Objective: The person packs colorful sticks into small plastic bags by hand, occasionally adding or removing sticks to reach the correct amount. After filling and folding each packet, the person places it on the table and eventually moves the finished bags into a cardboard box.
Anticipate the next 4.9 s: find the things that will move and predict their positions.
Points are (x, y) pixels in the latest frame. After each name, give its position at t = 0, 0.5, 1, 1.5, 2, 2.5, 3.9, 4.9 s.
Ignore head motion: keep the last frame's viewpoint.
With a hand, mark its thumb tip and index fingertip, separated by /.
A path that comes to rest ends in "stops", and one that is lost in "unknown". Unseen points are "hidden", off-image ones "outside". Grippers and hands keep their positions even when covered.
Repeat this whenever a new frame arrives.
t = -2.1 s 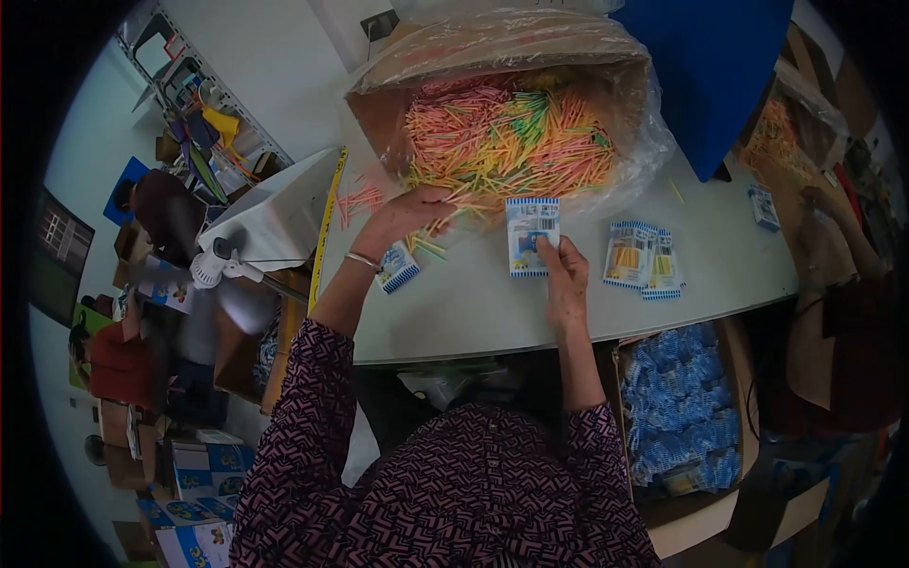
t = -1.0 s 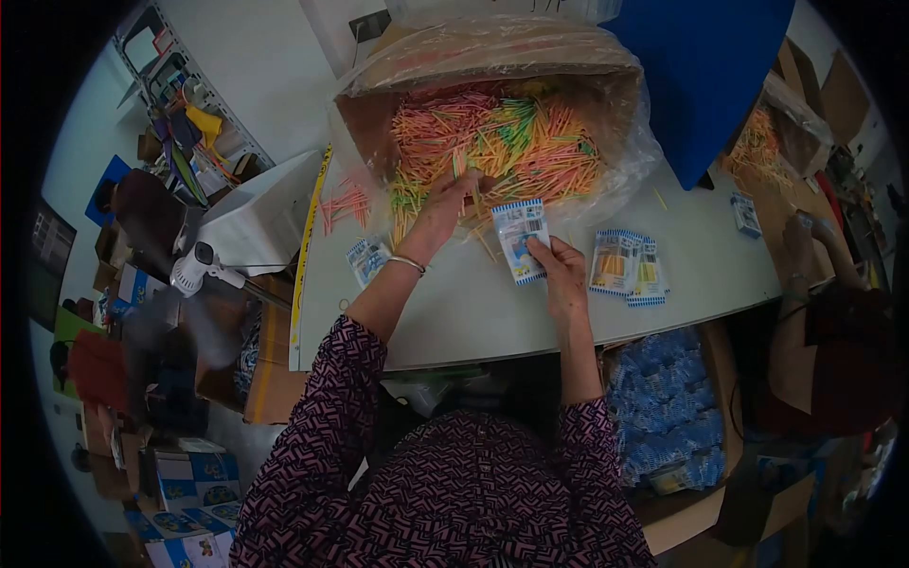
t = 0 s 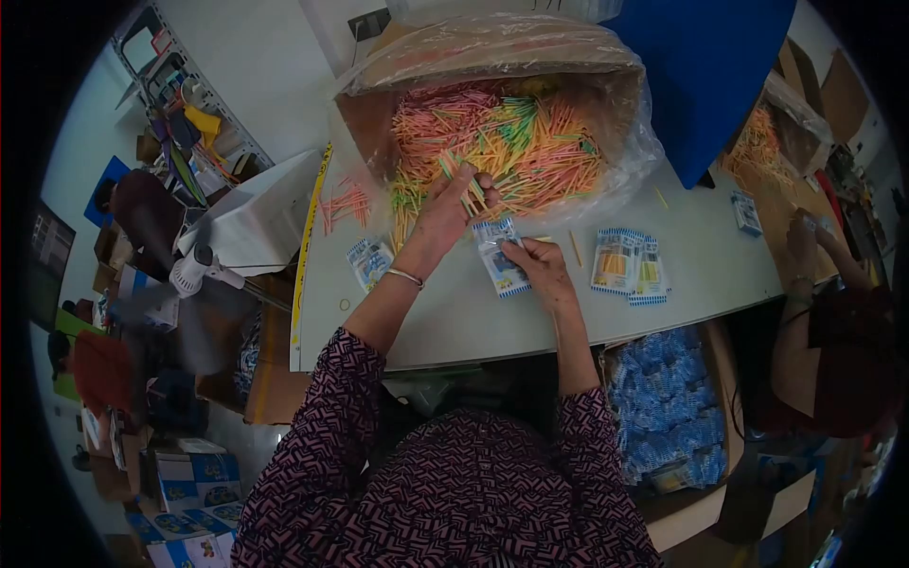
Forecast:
blue-and-white plastic packet: (501, 257) (502, 265) (499, 273) (499, 272) (499, 274) (496, 233) (506, 236) (643, 251)
bunch of yellow, orange and green sticks: (463, 186) (470, 195) (474, 209) (471, 212) (471, 222) (494, 222) (504, 246) (637, 261)
single orange stick: (575, 248) (575, 248) (575, 248) (575, 248) (575, 248) (575, 248) (575, 248) (563, 210)
left hand: (469, 166)/(479, 178) (474, 178)/(488, 187) (486, 196)/(504, 216) (484, 213)/(499, 219) (483, 222)/(499, 226) (480, 185)/(492, 179) (509, 223)/(509, 202) (575, 258)/(585, 251)
right hand: (504, 248)/(499, 253) (502, 254)/(496, 264) (500, 263)/(493, 270) (502, 259)/(494, 263) (501, 262)/(493, 268) (502, 221)/(493, 227) (509, 249)/(503, 241) (649, 260)/(638, 253)

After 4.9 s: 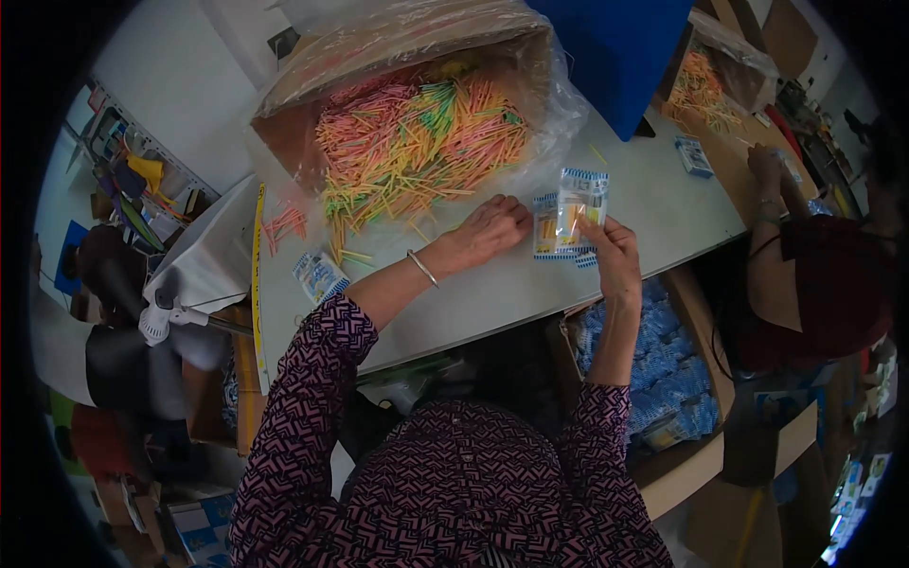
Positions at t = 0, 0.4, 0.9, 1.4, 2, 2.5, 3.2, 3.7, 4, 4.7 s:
blue-and-white plastic packet: (579, 210) (531, 234) (492, 249) (552, 221) stops
blue-and-white plastic packet: hidden hidden hidden (316, 277) (324, 278) (303, 275) (357, 258) (382, 277) (380, 286) (437, 253)
bunch of yellow, orange and green sticks: (574, 222) (528, 244) (493, 258) (525, 241) (557, 223) stops
single orange stick: (484, 184) (475, 169) (478, 224) hidden hidden hidden hidden hidden hidden hidden
left hand: (511, 230)/(520, 222) (475, 184)/(479, 155) (473, 216)/(479, 205) (425, 218)/(436, 210) (312, 273)/(304, 265) (289, 261)/(286, 258) (351, 237)/(348, 233) (362, 266)/(363, 257) (372, 271)/(371, 264) (344, 219)/(336, 219)
right hand: (585, 219)/(574, 214) (540, 242)/(533, 240) (496, 256)/(489, 254) (554, 229)/(572, 215) (453, 245)/(467, 218) (431, 265)/(438, 242) (380, 251)/(376, 249) (393, 270)/(395, 270) (400, 281)/(405, 281) (456, 251)/(457, 255)

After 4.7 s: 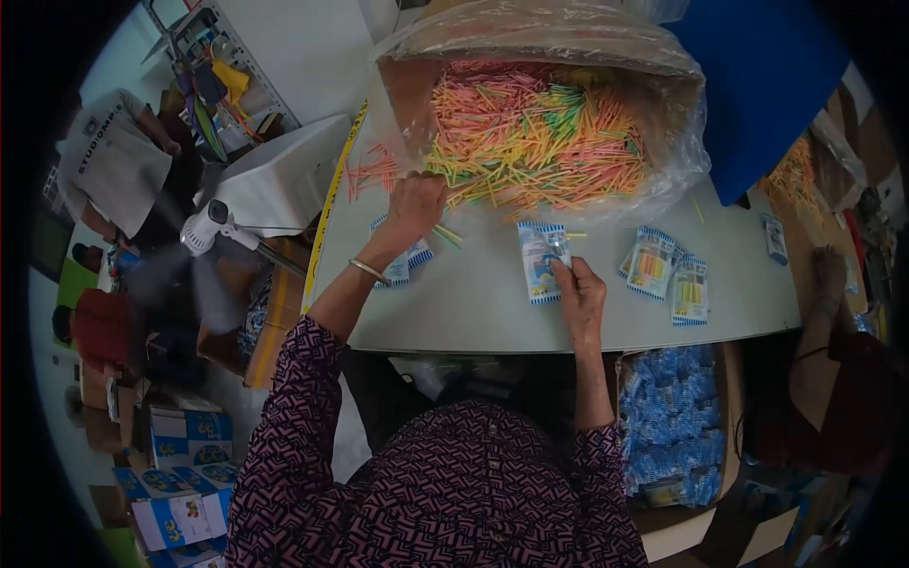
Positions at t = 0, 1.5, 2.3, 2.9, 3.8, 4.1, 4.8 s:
blue-and-white plastic packet: (544, 261) (543, 263) (550, 260) (619, 190) (534, 136) (575, 124) (536, 229)
bunch of pink and orange sticks: hidden hidden (536, 138) (525, 179) (518, 202) (519, 185) (511, 139)
left hand: (447, 191)/(438, 189) (583, 148)/(577, 142) (528, 130)/(539, 135) (541, 167)/(537, 179) (545, 184)/(542, 192) (530, 155)/(535, 168) (525, 126)/(544, 141)
right hand: (556, 264)/(555, 268) (552, 266)/(555, 270) (555, 263)/(559, 271) (616, 196)/(605, 207) (539, 135)/(533, 138) (577, 133)/(570, 132) (546, 232)/(537, 234)

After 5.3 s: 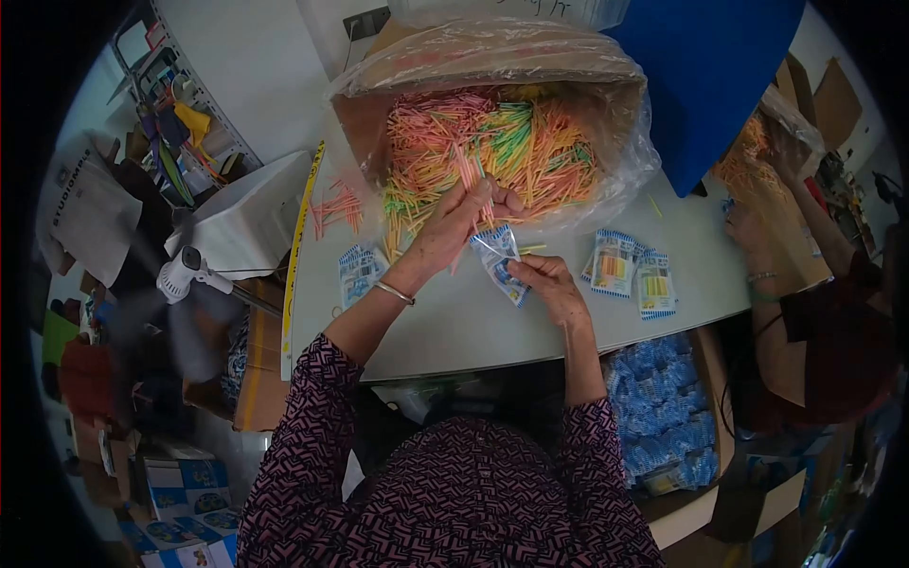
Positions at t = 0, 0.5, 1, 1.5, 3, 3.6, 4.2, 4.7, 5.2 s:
blue-and-white plastic packet: (503, 264) (504, 264) (501, 242) (509, 242) (615, 264) (630, 268) (643, 278) (641, 292) (653, 287)
packet of orange sticks: hidden hidden hidden hidden hidden (638, 269) (646, 270) (644, 286) (657, 281)
bunch of pink and orange sticks: (473, 185) (500, 252) (501, 247) (507, 252) (615, 266) (628, 271) (640, 283) hidden hidden
left hand: (484, 180)/(508, 195) (493, 216)/(512, 215) (501, 210)/(510, 202) (507, 238)/(511, 208) (602, 279)/(611, 244) (618, 277)/(617, 239) (634, 282)/(629, 244) (629, 309)/(639, 261) (632, 307)/(643, 270)
right hand: (511, 267)/(501, 266) (514, 263)/(504, 265) (510, 241)/(501, 244) (518, 246)/(511, 248) (662, 289)/(672, 282) (656, 275)/(665, 271) (655, 280)/(668, 277) (640, 306)/(666, 271) (642, 305)/(684, 259)

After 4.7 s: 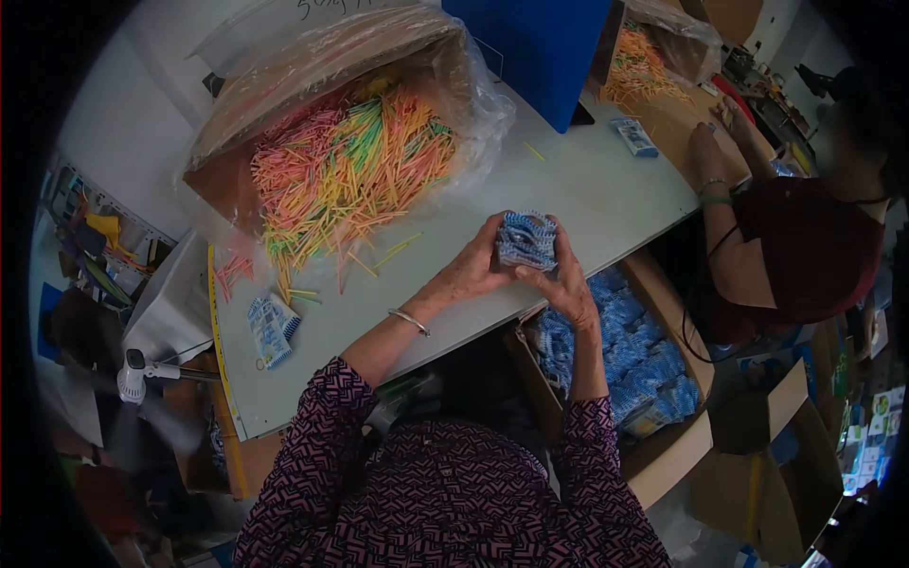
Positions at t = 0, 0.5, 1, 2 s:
blue-and-white plastic packet: (525, 247) (537, 238) (574, 258) hidden
packet of yellow sticks: (527, 236) (541, 224) (583, 252) hidden
packet of orange sticks: (527, 240) (540, 230) (576, 254) hidden
left hand: (521, 269)/(514, 216) (526, 265)/(525, 224) (533, 270)/(528, 223) (522, 280)/(535, 244)
right hand: (524, 263)/(550, 216) (525, 262)/(560, 197) (575, 269)/(583, 232) (630, 434)/(650, 421)

